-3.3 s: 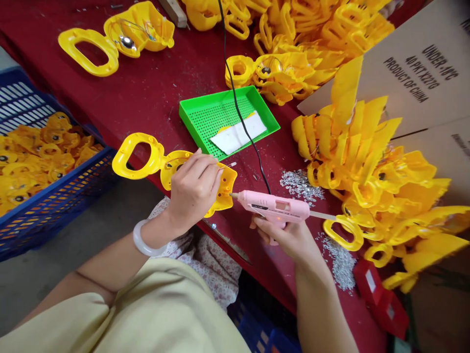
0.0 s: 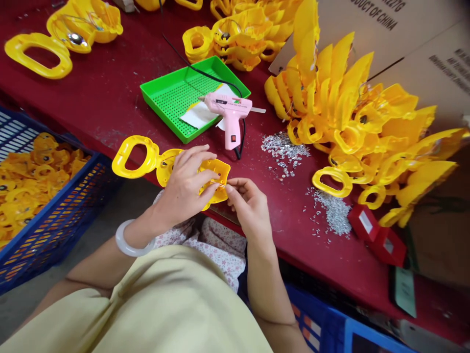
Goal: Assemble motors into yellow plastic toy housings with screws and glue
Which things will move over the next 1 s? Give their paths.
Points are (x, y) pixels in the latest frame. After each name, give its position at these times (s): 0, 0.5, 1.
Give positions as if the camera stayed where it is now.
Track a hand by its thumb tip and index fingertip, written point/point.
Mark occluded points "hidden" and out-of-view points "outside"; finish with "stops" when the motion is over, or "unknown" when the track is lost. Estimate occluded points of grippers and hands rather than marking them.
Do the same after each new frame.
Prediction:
left hand: (215, 180)/(218, 182) (214, 191)/(221, 191) (218, 199)/(225, 191)
right hand: (226, 186)/(227, 185) (227, 185)/(225, 174) (226, 185)/(221, 175)

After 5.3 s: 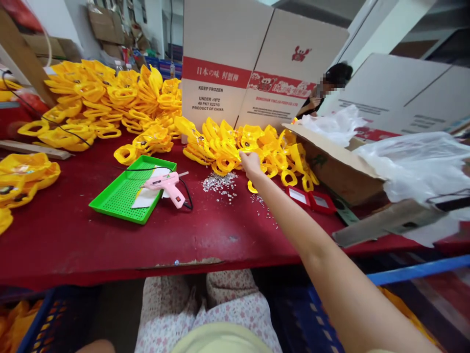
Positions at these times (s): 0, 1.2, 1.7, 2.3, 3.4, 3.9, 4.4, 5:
yellow plastic toy housing: hidden (189, 131) (215, 241) (222, 244) (220, 243) (221, 243) (220, 242) (217, 244)
small round motor with wires: hidden (196, 135) (219, 236) (228, 239) hidden (222, 243) (226, 242) (219, 246)
right hand: (238, 151)/(238, 154) (212, 157)/(211, 169) (254, 251)/(252, 257) (264, 246)/(261, 244) (237, 240)/(234, 237) (226, 249)/(230, 242) (228, 245)/(228, 241) (222, 246)/(221, 246)

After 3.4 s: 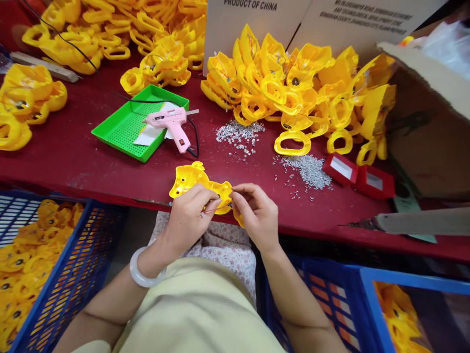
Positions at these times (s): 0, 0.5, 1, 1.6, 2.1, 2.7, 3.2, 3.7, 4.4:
gray electric screwdriver: (427, 222) (427, 222) (427, 222) (427, 222) (427, 222) (427, 222) (427, 222) (427, 222) outside
left hand: (218, 200)/(217, 204) (208, 184)/(204, 189) (206, 200)/(209, 195) (203, 206)/(207, 206) (203, 206)/(208, 205) (205, 205)/(211, 204) (206, 203)/(209, 200) (218, 159)/(223, 156) (247, 149)/(247, 150)
right hand: (234, 195)/(231, 192) (217, 201)/(225, 196) (222, 198)/(222, 194) (216, 198)/(216, 198) (214, 199)/(215, 201) (214, 202)/(213, 206) (259, 217)/(251, 201) (457, 225)/outside (389, 238)/(415, 218)

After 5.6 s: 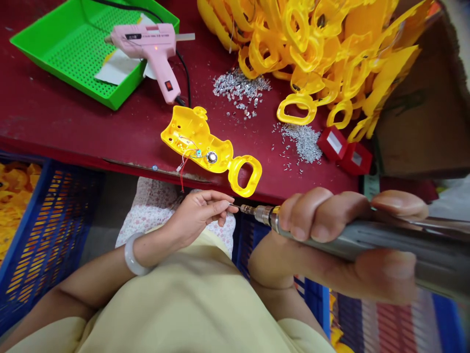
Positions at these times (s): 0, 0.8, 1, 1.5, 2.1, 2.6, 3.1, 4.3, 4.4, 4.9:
yellow plastic toy housing: (211, 153) (211, 151) (211, 150) (210, 150) (210, 145) (226, 154) (226, 154) (226, 154) (226, 154) (230, 156)
gray electric screwdriver: (382, 245) (368, 146) (351, 115) (316, 102) (341, 85) outside outside (376, 247) (375, 247) (387, 169)
small round motor with wires: (212, 157) (210, 155) (211, 157) (211, 156) (211, 154) (227, 157) (227, 157) (227, 157) (227, 157) hidden
left hand: (235, 203)/(232, 201) (222, 189)/(232, 185) (213, 168)/(219, 164) (212, 167)/(216, 165) (216, 166)/(218, 164) (238, 124)/(238, 122) (239, 102)/(241, 107) (232, 199)/(236, 201) (233, 199)/(237, 200) (226, 169)/(251, 136)
right hand: (382, 252)/(392, 214) (359, 131)/(369, 115) (309, 104)/(318, 92) (279, 98)/(284, 91) (272, 101)/(279, 91) (401, 206)/(423, 174) (377, 216)/(412, 193) (388, 260)/(432, 221) unknown

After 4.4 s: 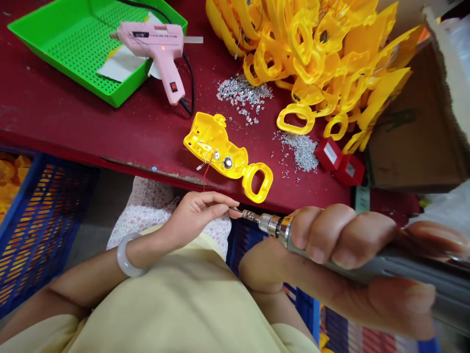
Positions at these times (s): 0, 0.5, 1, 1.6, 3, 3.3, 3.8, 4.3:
yellow plastic toy housing: (226, 158) (231, 161) (231, 160) (231, 160) (227, 159) (228, 163) (220, 172) (214, 175)
gray electric screwdriver: (382, 267) (394, 189) (360, 159) (327, 148) outside stops
small round motor with wires: (228, 163) hidden hidden hidden (230, 161) (228, 164) (221, 172) (218, 173)
left hand: (233, 205)/(237, 206) (227, 174)/(254, 143) (227, 171)/(244, 144) (225, 165)/(241, 145) (207, 158)/(211, 160) (215, 146)/(213, 155) (216, 133)/(215, 138) (225, 139)/(226, 139)
right hand: (394, 276)/(442, 244) (365, 180)/(411, 154) (309, 157)/(335, 133) (292, 146)/(309, 130) unknown

